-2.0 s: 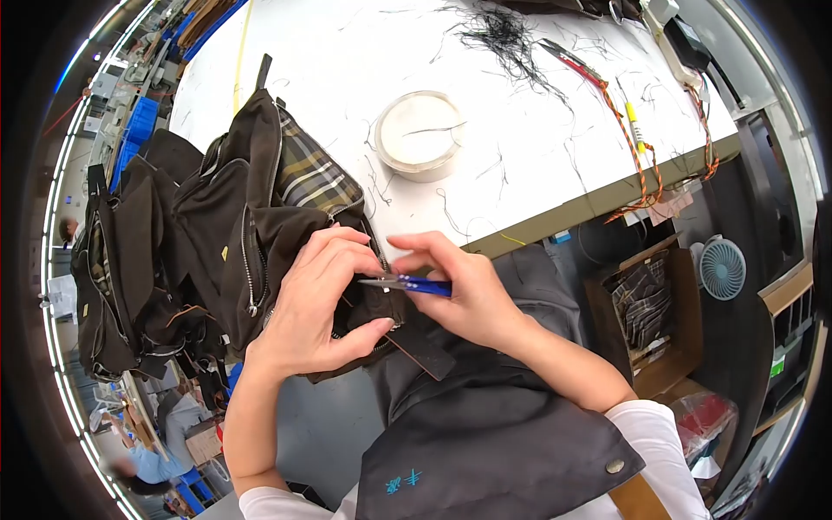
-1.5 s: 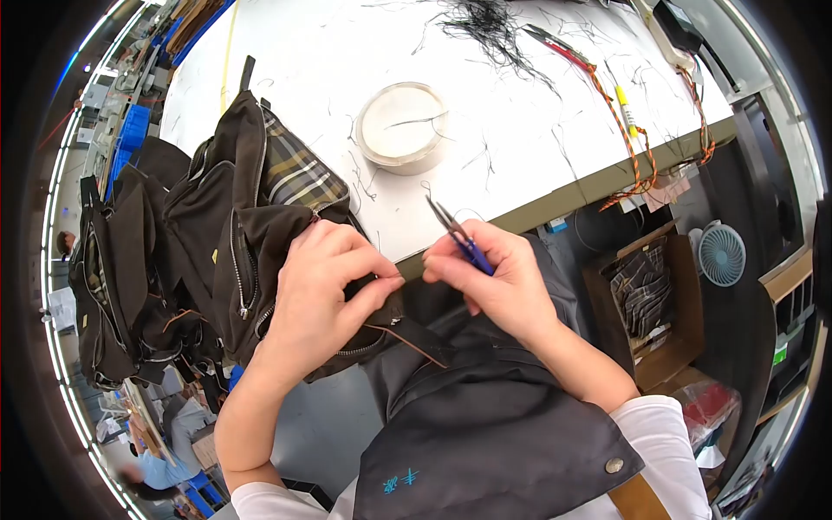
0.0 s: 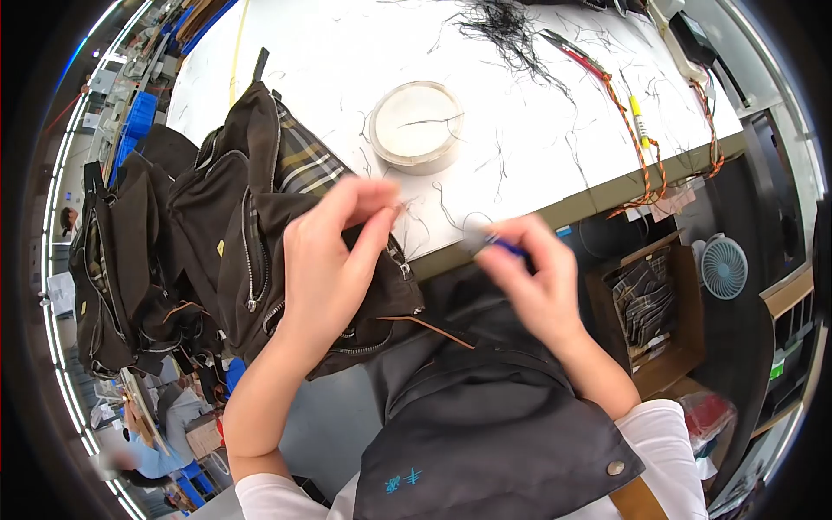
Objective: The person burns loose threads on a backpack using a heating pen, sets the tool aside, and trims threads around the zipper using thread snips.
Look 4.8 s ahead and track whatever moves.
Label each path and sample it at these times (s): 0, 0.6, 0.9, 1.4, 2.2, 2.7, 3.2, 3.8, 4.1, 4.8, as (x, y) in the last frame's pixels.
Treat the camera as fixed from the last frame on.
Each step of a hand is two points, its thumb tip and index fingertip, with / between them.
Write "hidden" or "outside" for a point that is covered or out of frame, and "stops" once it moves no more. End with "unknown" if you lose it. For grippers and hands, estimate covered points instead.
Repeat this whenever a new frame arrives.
dark brown backpack with plaid lining: (270, 224) (271, 222) (264, 223) (226, 243) (203, 240) (225, 221) (247, 225) (263, 230) (261, 229) (277, 228)
blue-handled thread snips: (494, 242) (567, 174) (504, 192) (358, 241) (295, 227) (376, 267) (401, 260) (434, 264) (426, 247) (417, 277)
left hand: (392, 215)/(388, 188) (394, 317)/(387, 271) (394, 338)/(374, 284) (329, 357)/(308, 311) (245, 327)/(232, 289) (317, 316)/(270, 277) (357, 289)/(340, 249) (386, 283)/(357, 248) (385, 279)/(368, 258) (373, 262)/(362, 268)
right hand: (488, 246)/(489, 237) (564, 121)/(540, 131) (534, 130)/(511, 141) (327, 249)/(316, 240) (275, 320)/(290, 276) (340, 248)/(334, 234) (385, 255)/(365, 238) (391, 273)/(389, 251) (393, 259)/(405, 246) (416, 293)/(444, 273)

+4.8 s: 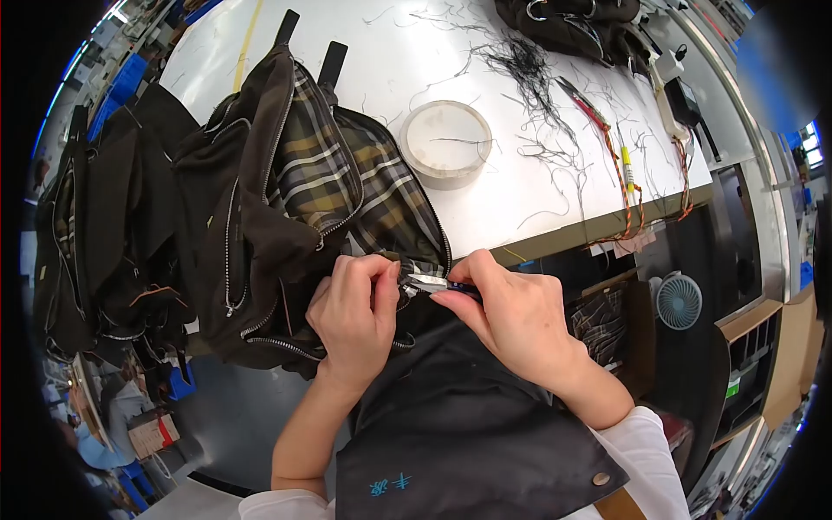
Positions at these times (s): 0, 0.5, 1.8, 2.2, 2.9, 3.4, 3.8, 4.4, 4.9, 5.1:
dark brown backpack with plaid lining: (302, 214) (305, 215) (285, 212) (272, 223) (271, 232) (272, 230) (271, 229) (274, 235) (271, 235) (266, 235)
blue-handled thread snips: (442, 283) (441, 278) (444, 307) (473, 290) (485, 234) (470, 234) (430, 286) (432, 287) (453, 270) (457, 271)
left hand: (393, 266)/(385, 269) (389, 266)/(380, 269) (376, 299)/(368, 285) (379, 295)/(352, 298) (381, 295)/(361, 295) (381, 302)/(361, 296) (381, 300)/(360, 295) (385, 299)/(363, 293) (387, 306)/(363, 291) (371, 323)/(353, 304)
right hand: (439, 298)/(469, 281) (434, 293)/(465, 274) (436, 294)/(438, 284) (417, 296)/(426, 278) (426, 267)/(438, 230) (426, 254)/(437, 224) (423, 302)/(442, 267) (420, 292)/(442, 266) (434, 283)/(449, 252) (419, 303)/(426, 257)

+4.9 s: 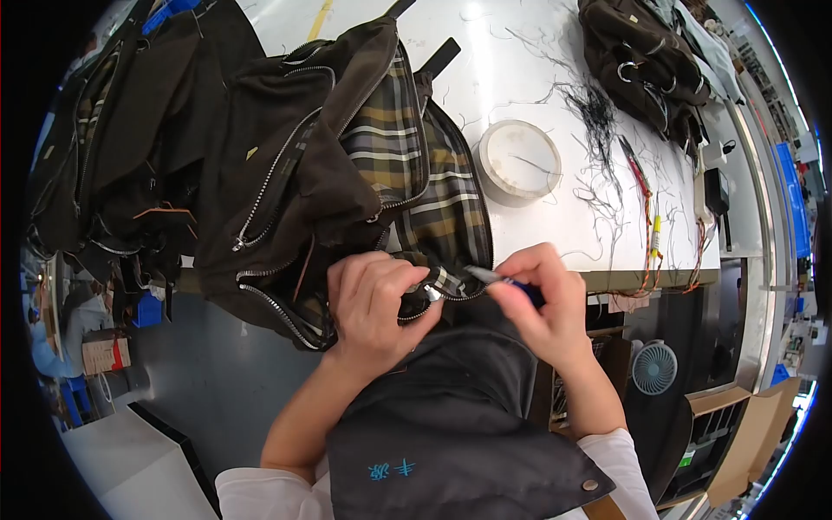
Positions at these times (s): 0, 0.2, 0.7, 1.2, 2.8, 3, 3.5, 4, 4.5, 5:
dark brown backpack with plaid lining: (331, 192) (328, 190) (335, 194) (340, 198) (342, 206) stops
blue-handled thread snips: (507, 283) (511, 285) (513, 287) (563, 281) (466, 318) (470, 316) (464, 322) (474, 321) (465, 325) (473, 312)
left hand: (427, 299)/(420, 279) (407, 312)/(406, 289) (418, 316)/(422, 322) (418, 315)/(421, 325) (422, 323)/(422, 331) stops
right hand: (485, 290)/(507, 265) (465, 305)/(486, 263) (480, 293)/(485, 280) (515, 285)/(513, 282) (456, 326)/(480, 313) (456, 327)/(478, 312) (454, 331)/(479, 317) (458, 329)/(482, 316) (457, 331)/(480, 320) (471, 326)/(490, 310)

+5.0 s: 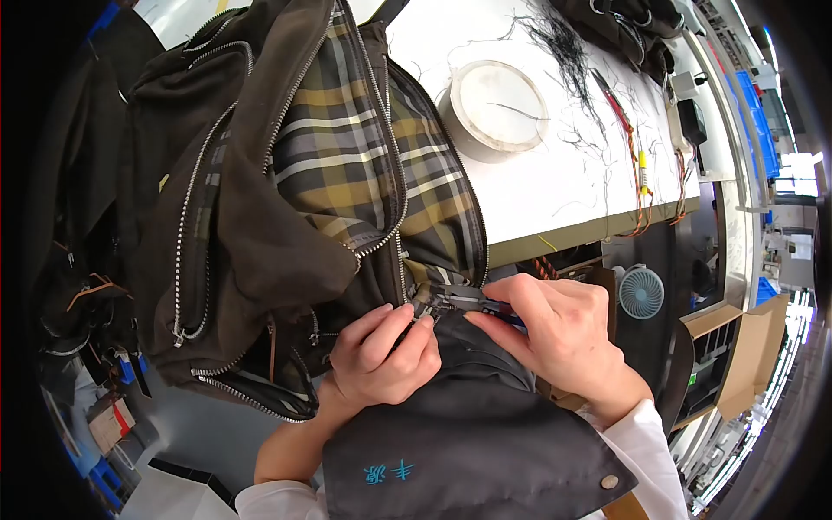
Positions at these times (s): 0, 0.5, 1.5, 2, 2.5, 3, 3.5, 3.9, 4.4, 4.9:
dark brown backpack with plaid lining: (294, 211) (298, 214) (309, 182) (312, 190) (316, 188) (312, 189) (296, 199) (297, 207) stops
blue-handled thread snips: (481, 303) (495, 294) (521, 282) (501, 309) (478, 301) (544, 278) (477, 294) (478, 293) (473, 333) (472, 328)
left hand: (421, 327)/(422, 341) (422, 328)/(426, 338) (427, 286)/(414, 279) (422, 291)/(413, 283) (420, 291)/(412, 284) (421, 338)/(437, 322) (419, 331)/(424, 336) stops
right hand: (481, 318)/(502, 298) (474, 315)/(504, 284) (500, 292)/(516, 267) (490, 325)/(515, 297) (473, 310)/(506, 295) (509, 294)/(534, 279) (430, 304)/(478, 293) (435, 309)/(474, 295) (462, 341)/(482, 322) (461, 334)/(481, 317)

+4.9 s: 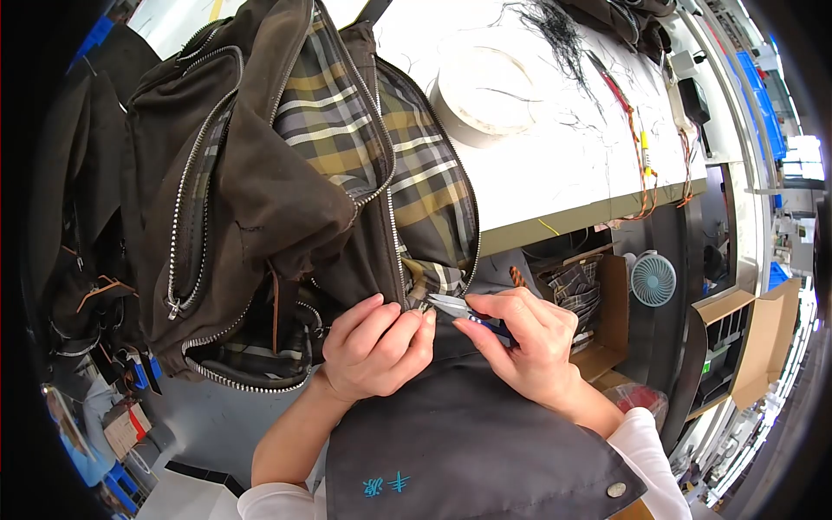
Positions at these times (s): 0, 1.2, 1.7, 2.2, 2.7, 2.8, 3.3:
blue-handled thread snips: (472, 315) (481, 312) (468, 316) (460, 315) (511, 265) (513, 267) (533, 276)
left hand: (421, 317)/(428, 326) (423, 318)/(428, 327) (422, 317)/(424, 333) (422, 319)/(425, 332) (431, 331)/(432, 318) (423, 310)/(431, 312) (412, 313)/(429, 306)
right hand: (461, 321)/(480, 303) (466, 321)/(488, 306) (455, 324)/(475, 307) (448, 313)/(445, 294) (464, 278)/(494, 281) (464, 279)/(495, 281) (475, 277)/(508, 279)

